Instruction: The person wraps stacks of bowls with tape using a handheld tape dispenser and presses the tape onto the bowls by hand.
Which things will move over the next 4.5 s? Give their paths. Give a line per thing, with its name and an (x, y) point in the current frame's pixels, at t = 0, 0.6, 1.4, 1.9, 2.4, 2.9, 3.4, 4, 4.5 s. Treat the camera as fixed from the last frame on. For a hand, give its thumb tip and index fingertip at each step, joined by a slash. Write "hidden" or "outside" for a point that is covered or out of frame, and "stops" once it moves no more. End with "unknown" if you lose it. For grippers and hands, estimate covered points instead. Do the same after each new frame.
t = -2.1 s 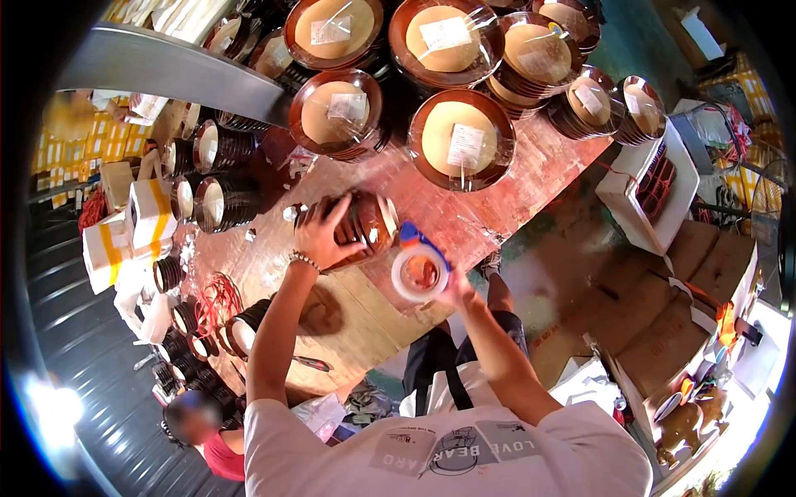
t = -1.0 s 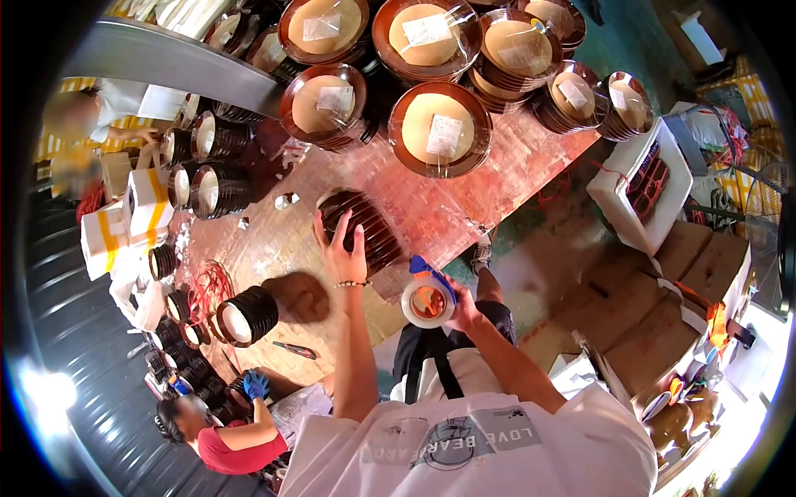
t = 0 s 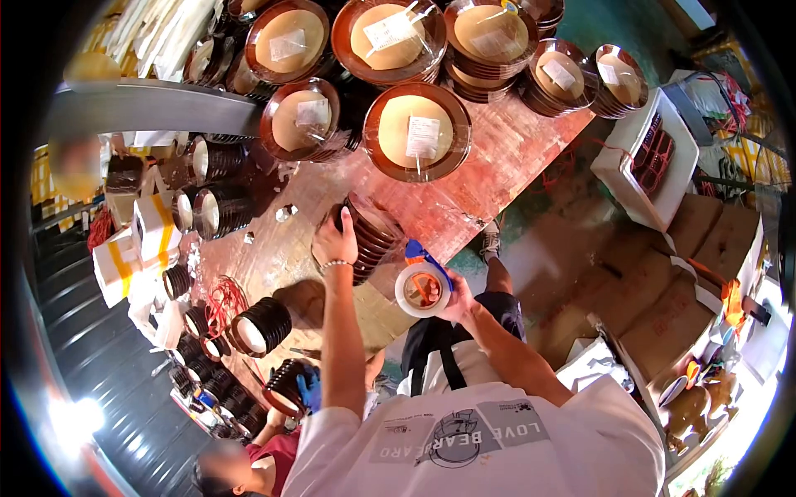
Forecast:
blue and orange tape dispenser: (424, 282) (408, 286) (387, 240) (403, 299) (416, 287) (432, 309) (402, 313) (389, 315) (405, 274)
stack of brown glazed bowls: (367, 237) (362, 242) (331, 249) (341, 241) (343, 243) (352, 236) (352, 235) (344, 240) (342, 246)
left hand: (345, 205)/(337, 206) (347, 207)/(329, 205) (331, 225)/(295, 210) (340, 212)/(309, 203) (341, 228)/(310, 206) (355, 214)/(339, 192) (355, 213)/(339, 191) (344, 223)/(307, 204) (331, 236)/(300, 221)
right hand: (445, 270)/(424, 267) (432, 270)/(413, 267) (396, 210)/(381, 220) (419, 275)/(403, 274) (429, 266)/(420, 264) (446, 287)/(433, 300) (398, 305)/(417, 313) (382, 304)/(397, 308) (377, 287)/(392, 282)

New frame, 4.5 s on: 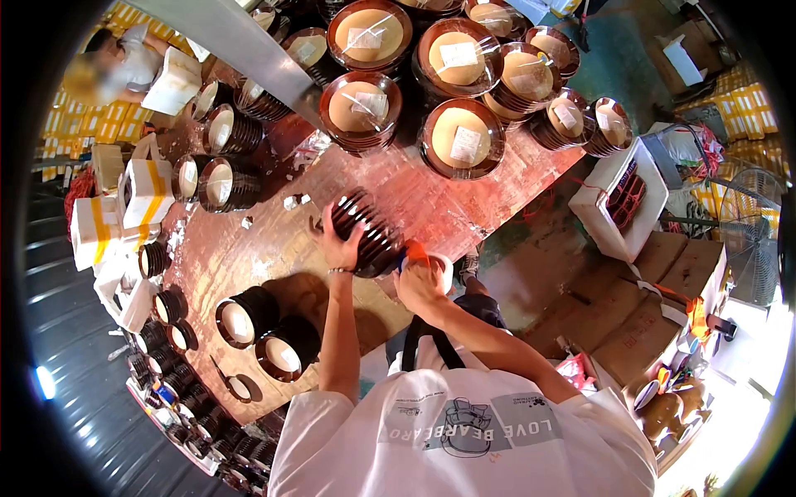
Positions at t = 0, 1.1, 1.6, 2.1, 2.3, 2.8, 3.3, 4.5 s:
blue and orange tape dispenser: (425, 265) (421, 263) (410, 266) (399, 238) (404, 242) (451, 265) (482, 263) (425, 323)
stack of brown glazed bowls: (367, 232) (336, 262) (341, 259) (342, 259) (347, 251) (351, 266) (385, 265) (338, 298)
left hand: (359, 221)/(328, 203) (288, 263)/(307, 246) (292, 259)/(313, 243) (308, 272)/(330, 254) (323, 283)/(329, 257) (326, 298)/(328, 269) (363, 286)/(355, 253) (342, 317)/(343, 306)
right hand: (398, 274)/(411, 272) (395, 277)/(412, 268) (384, 283)/(401, 267) (391, 255)/(398, 242) (404, 254)/(413, 244) (469, 263)/(464, 260) (507, 253)/(491, 247) (443, 335)/(441, 307)

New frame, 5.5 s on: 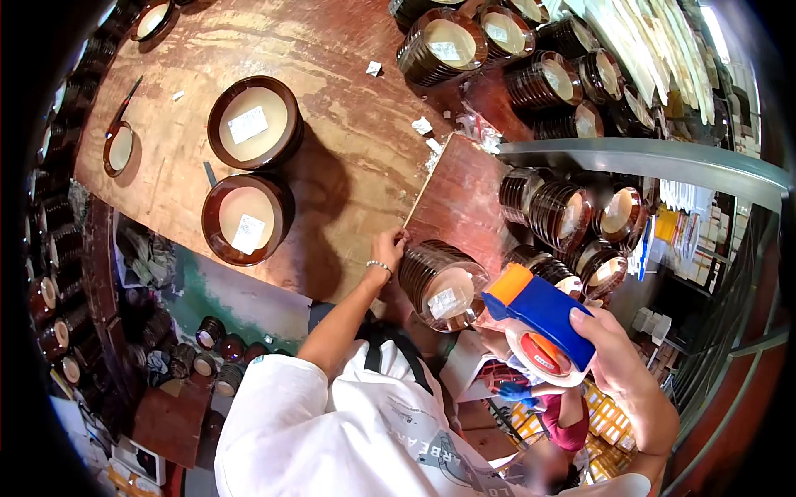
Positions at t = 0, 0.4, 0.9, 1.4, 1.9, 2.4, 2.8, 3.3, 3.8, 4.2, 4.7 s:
blue and orange tape dispenser: (539, 322) (547, 335) (547, 340) (558, 378) (533, 381) (491, 369) (464, 337) (478, 299) (446, 299) (432, 292) (462, 301)
stack of brown glazed bowls: (442, 285) (440, 283) (436, 279) (455, 307) (463, 299) (458, 290) (464, 285) (460, 227) (447, 209) (480, 247) (474, 250)
left hand: (404, 236)/(406, 232) (405, 237)/(408, 221) (405, 225)/(421, 225) (462, 337)/(474, 308) (448, 327)/(464, 313) (438, 319)/(457, 306) (455, 319)/(464, 285) (486, 212)/(478, 191) (477, 182)/(462, 171) (506, 232)/(499, 217) (486, 243)/(489, 228)
right hand: (575, 304)/(551, 311) (577, 319)/(554, 324) (576, 318)/(552, 337) (579, 354)/(559, 373) (542, 383)/(527, 382) (499, 374)/(488, 365) (474, 341)/(460, 333) (492, 299)/(470, 298) (461, 297)/(442, 297) (426, 273)/(425, 272) (453, 289)/(451, 292)

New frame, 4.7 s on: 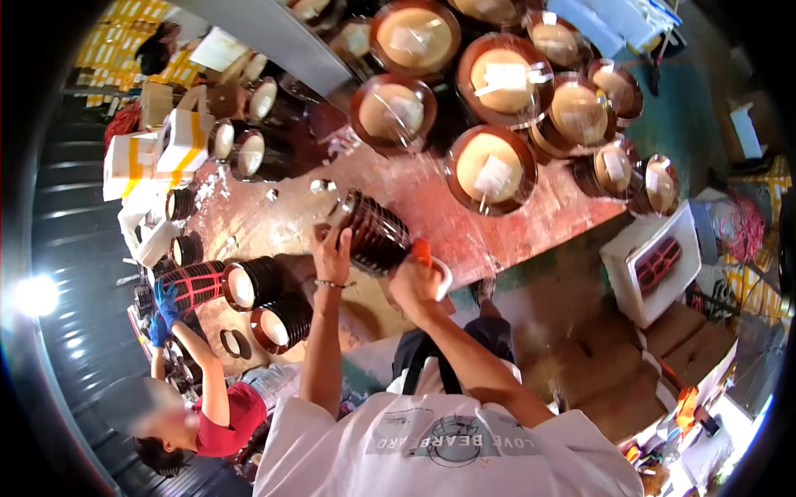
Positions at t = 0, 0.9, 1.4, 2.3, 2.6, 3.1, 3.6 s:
blue and orange tape dispenser: (429, 267) (397, 271) (444, 307) (404, 324) (431, 311) (425, 313) (427, 296)
stack of brown glazed bowls: (368, 232) (362, 269) (388, 276) stops
left hand: (347, 228)/(342, 215) (386, 284)/(370, 270) (422, 302)/(415, 277) (420, 312)/(396, 281) (417, 317)/(390, 290) (413, 313)/(379, 293) (361, 327)/(378, 294)
right hand: (398, 269)/(406, 270) (390, 285)/(402, 263) (422, 300)/(428, 279) (423, 364)/(425, 318) (427, 348)/(422, 313) (481, 330)/(440, 315) (439, 331)/(443, 302)

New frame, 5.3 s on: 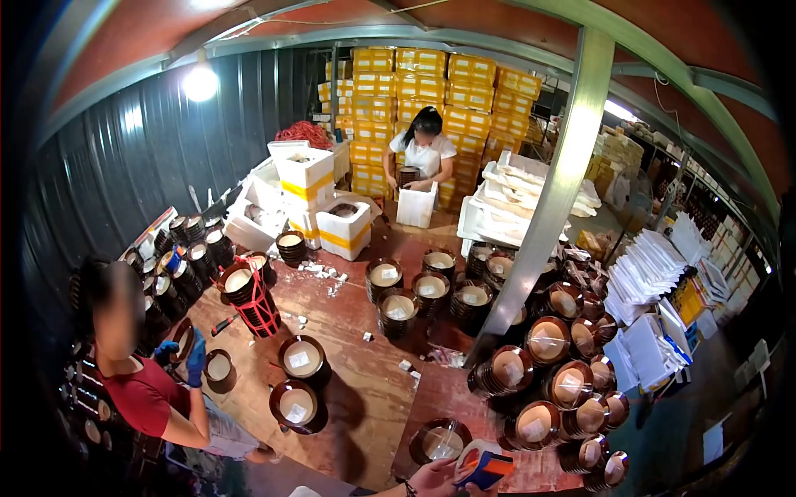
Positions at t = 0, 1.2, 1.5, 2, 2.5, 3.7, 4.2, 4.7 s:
blue and orange tape dispenser: (484, 467) (491, 471) (478, 464) (476, 460) (433, 424) (424, 415) (425, 432) (426, 448)
stack of brown glazed bowls: (440, 445) (441, 445) (441, 445) (445, 448) (394, 422) (366, 373) (359, 347) (353, 321)
left hand: (447, 458)/(472, 461) (418, 432)/(419, 422) (418, 422)/(425, 420) (422, 421)/(435, 427) (369, 402)/(382, 401) (345, 377)/(362, 368) unknown
right hand: (464, 488)/(469, 474) (480, 476)/(493, 469) (477, 465)/(480, 462) (474, 458)/(473, 457) (426, 424)/(424, 426) (420, 418)/(418, 420) unknown

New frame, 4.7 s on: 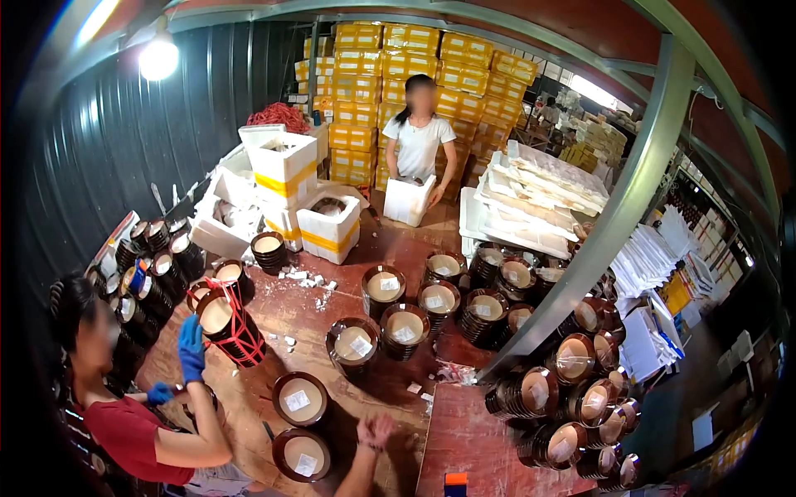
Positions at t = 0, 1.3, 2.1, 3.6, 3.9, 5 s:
blue and orange tape dispenser: (456, 485) (372, 469) (352, 448) (494, 482) (508, 494) outside
stack of brown glazed bowls: (302, 456) (302, 456) (302, 456) (479, 484) (492, 488) (492, 488)
left hand: (367, 423)/(379, 424) (266, 445)/(274, 440) (288, 434)/(304, 436) (442, 456)/(451, 461) (436, 452)/(435, 451) (523, 495)/(526, 494)
right hand: outside (362, 469)/(362, 471) (342, 446)/(348, 441) (489, 482)/(483, 484) (501, 496)/(498, 496) outside

